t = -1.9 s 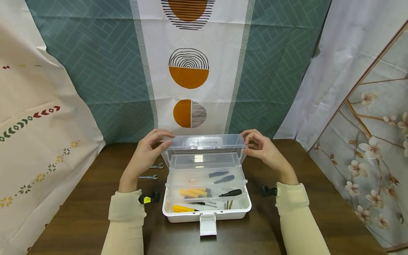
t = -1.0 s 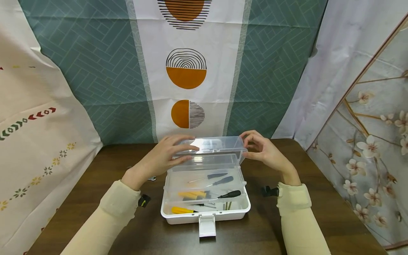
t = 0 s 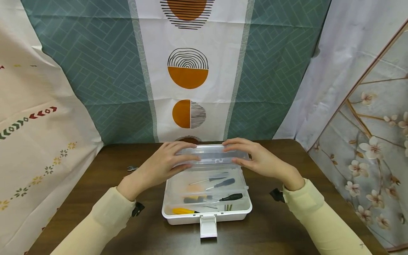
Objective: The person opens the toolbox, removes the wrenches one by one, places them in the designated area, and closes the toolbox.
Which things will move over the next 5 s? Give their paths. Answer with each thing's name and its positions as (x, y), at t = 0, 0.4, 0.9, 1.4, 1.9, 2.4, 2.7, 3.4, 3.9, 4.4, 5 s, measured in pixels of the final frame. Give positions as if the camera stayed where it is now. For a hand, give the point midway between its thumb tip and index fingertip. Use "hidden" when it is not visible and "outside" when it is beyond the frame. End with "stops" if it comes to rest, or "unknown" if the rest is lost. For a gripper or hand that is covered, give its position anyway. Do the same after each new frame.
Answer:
white plastic toolbox with clear hinged lid: (207, 182) (207, 184) (207, 187) (208, 188) (209, 189) stops
left hand: (193, 164) (193, 170) (193, 174) (192, 179) (193, 190) (191, 202) (190, 208) (191, 210) (194, 211) (199, 213) (215, 229)
right hand: (227, 158) (226, 166) (227, 174) (228, 178) (230, 187) (231, 200) (232, 205) (230, 205) (224, 202) stops

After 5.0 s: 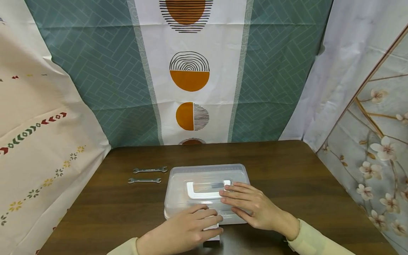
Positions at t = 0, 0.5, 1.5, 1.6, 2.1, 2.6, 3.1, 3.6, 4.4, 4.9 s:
left hand: (215, 232) (221, 244) (215, 238) (215, 234) (213, 223) (214, 225) stops

